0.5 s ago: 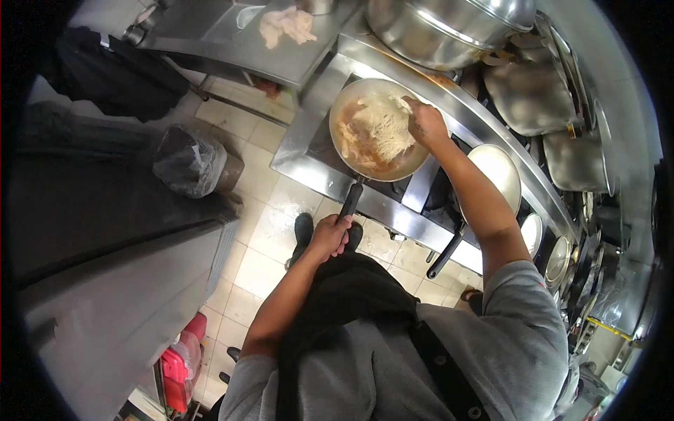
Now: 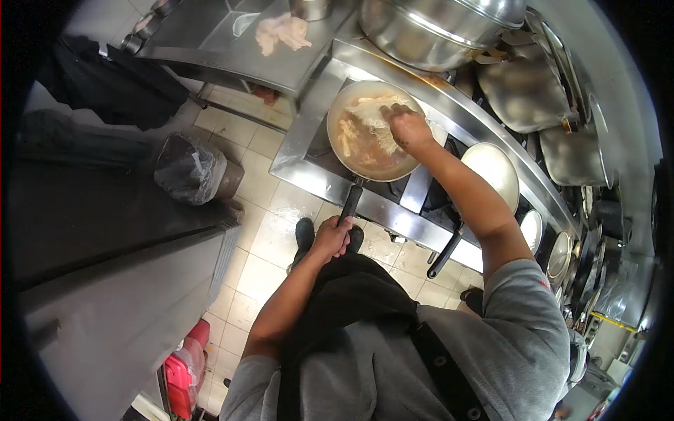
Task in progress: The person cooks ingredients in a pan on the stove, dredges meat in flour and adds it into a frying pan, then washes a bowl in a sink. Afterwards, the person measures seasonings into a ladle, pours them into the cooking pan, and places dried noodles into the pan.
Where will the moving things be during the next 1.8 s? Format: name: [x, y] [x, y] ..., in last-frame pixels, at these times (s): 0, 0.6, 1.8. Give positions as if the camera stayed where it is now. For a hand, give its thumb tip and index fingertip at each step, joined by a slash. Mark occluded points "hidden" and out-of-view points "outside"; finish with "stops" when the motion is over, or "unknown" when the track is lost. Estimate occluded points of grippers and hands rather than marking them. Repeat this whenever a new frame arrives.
right hand: [396, 121]/[386, 107] [386, 136]/[382, 123] [394, 144]/[387, 123]

